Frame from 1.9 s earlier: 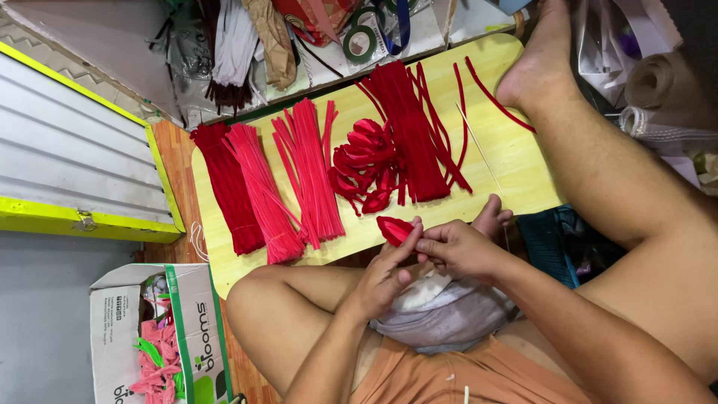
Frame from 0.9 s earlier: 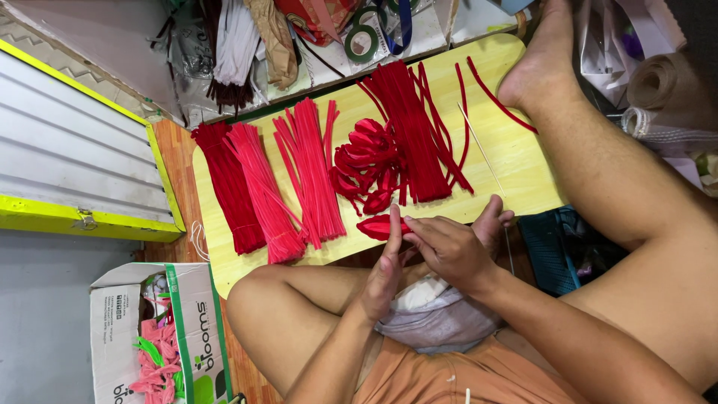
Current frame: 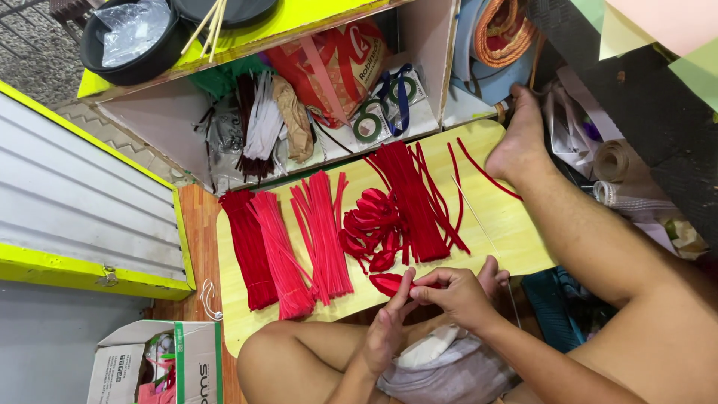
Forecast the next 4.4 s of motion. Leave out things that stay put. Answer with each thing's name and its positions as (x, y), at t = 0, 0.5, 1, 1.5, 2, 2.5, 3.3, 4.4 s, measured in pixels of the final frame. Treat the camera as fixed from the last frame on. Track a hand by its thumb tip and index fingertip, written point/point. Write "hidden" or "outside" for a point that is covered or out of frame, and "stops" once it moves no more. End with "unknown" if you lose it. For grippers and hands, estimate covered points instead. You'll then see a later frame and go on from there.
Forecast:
red pipe cleaner petal: (389, 285) (398, 298) (404, 325) (402, 329) (403, 337) (410, 320) (440, 335) (438, 329)
left hand: (382, 308)/(410, 274) (363, 278)/(356, 249) (415, 323)/(416, 336) (410, 323)/(416, 333) (413, 325)/(411, 341) (414, 318)/(419, 320) (438, 341)/(432, 343) (437, 334)/(432, 341)
right hand: (413, 291)/(412, 284) (418, 303)/(420, 298) (416, 324)/(412, 315) (415, 323)/(412, 318) (416, 325)/(414, 322) (418, 310)/(416, 309) (431, 330)/(434, 324) (429, 320)/(432, 325)

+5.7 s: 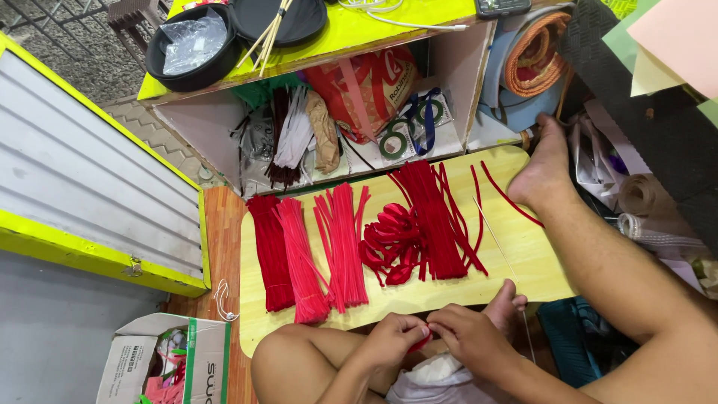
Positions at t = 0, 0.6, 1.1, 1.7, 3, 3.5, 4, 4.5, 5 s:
red pipe cleaner petal: (422, 338) (420, 340) (409, 347) (406, 317) (411, 308) (415, 305) (415, 305) (414, 324) (413, 313)
left hand: (427, 330)/(430, 339) (426, 332)/(426, 344) (424, 336)/(423, 349) (425, 324)/(412, 297) (417, 300)/(415, 290) (396, 291)/(391, 271) (420, 310)/(423, 297) (405, 312)/(413, 309) (416, 312)/(415, 300)
right hand: (435, 328)/(428, 322) (429, 331)/(427, 333) (437, 334)/(426, 330) (429, 328)/(432, 337) (424, 325)/(432, 342) (427, 323)/(432, 340) (427, 318)/(433, 335) (425, 328)/(438, 346) (428, 321)/(448, 337)

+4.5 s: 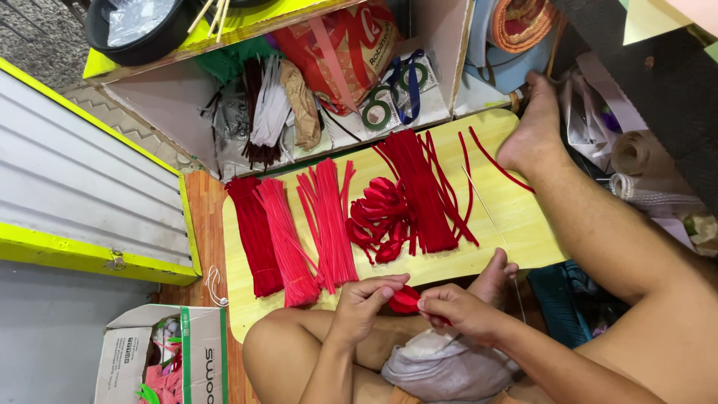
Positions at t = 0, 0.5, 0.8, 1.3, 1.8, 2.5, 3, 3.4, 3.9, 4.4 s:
red pipe cleaner petal: (404, 300) (403, 288) (405, 290) (406, 290) (405, 286) (402, 285) (407, 288) (404, 282) (404, 275) (403, 284)
left hand: (394, 289)/(402, 284) (406, 288)/(405, 275) (406, 286)/(411, 277) (412, 289)/(415, 277) (410, 288)/(407, 273) (421, 289)/(423, 278) (337, 257)/(333, 249) (399, 277)/(398, 271) (407, 281)/(408, 280) (414, 287)/(411, 272)
right hand: (416, 303)/(429, 319) (419, 295)/(439, 310) (418, 297)/(440, 309) (421, 297)/(439, 311) (418, 295)/(438, 309) (416, 294)/(413, 305) (420, 300)/(431, 317) (414, 295)/(423, 312) (419, 285)/(422, 302) (417, 294)/(431, 311)

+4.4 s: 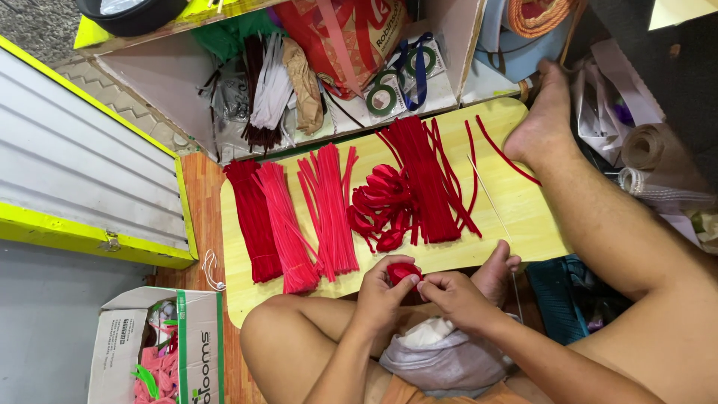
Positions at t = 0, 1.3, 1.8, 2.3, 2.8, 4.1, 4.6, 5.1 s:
red pipe cleaner petal: (404, 274) (416, 273) (415, 273) (416, 274) (406, 282) (406, 278) (413, 289) (404, 254)
left hand: (416, 276)/(413, 262) (399, 283)/(394, 275) (398, 281)/(395, 269) (398, 278)/(396, 271) (414, 283)/(413, 270) (418, 278)/(415, 265) (403, 281)/(410, 274) (368, 253)/(371, 241)
right hand: (418, 284)/(431, 302) (439, 268)/(434, 264) (437, 268)/(434, 265) (435, 270)/(432, 266) (414, 296)/(425, 311) (417, 291)/(429, 306) (423, 296)/(437, 308) (421, 270)/(420, 265)

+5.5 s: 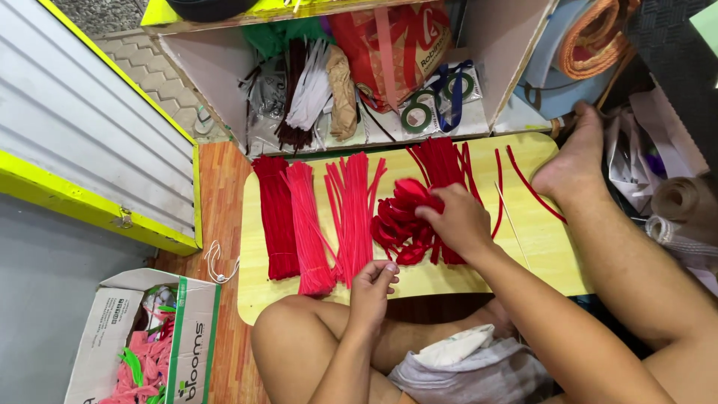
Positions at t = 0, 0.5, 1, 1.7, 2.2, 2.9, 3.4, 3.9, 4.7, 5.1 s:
dark red pipe cleaner: hidden hidden hidden (486, 203) (513, 163) (450, 187) (390, 212) (399, 239) (356, 295) (357, 303)
pink pipe cleaner: hidden hidden hidden hidden hidden (306, 215) (383, 235) (385, 255) (354, 297) (355, 304)
left hand: (392, 267)/(395, 267) (410, 275)/(412, 274) (414, 281)/(416, 282) (419, 286)/(420, 288) (377, 262)/(379, 257) (362, 256)/(356, 254) (412, 279)/(406, 276) (406, 273)/(409, 260) (286, 252)/(308, 270) (288, 251)/(304, 271)
right hand: (416, 209)/(431, 192) (470, 246)/(472, 244) (472, 240)/(467, 242) (495, 231)/(499, 225) (512, 246)/(489, 235) (471, 260)/(456, 257) (432, 281)/(427, 274) (429, 301)/(430, 306) (422, 339)/(424, 341) (417, 355)/(406, 343)

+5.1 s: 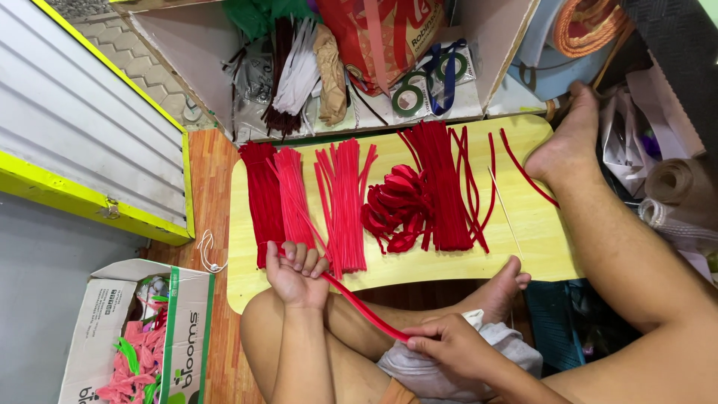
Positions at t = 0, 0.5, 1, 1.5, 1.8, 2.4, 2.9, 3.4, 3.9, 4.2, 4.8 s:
dark red pipe cleaner: (346, 292) (366, 316) (401, 325) (370, 323) (380, 337) (391, 336) (399, 301) (398, 300) (393, 303) (390, 304) (395, 310)
pink pipe cleaner: (343, 293) (364, 317) (398, 327) (366, 328) (372, 340) (389, 337) (396, 301) (396, 302) (392, 305) (388, 306) (393, 311)
left hand: (274, 240)/(291, 261) (325, 234)/(336, 255) (376, 250)/(375, 270) (339, 233)/(335, 250) (357, 238)/(351, 254) (376, 245)/(373, 263) (381, 249)/(382, 270) (371, 249)/(391, 267) (354, 250)/(363, 269) (352, 247)/(357, 267) (368, 250)/(374, 273)
right hand: (406, 343)/(396, 331) (568, 78)/(552, 79) (571, 81)/(561, 88) (569, 80)/(554, 82) stops

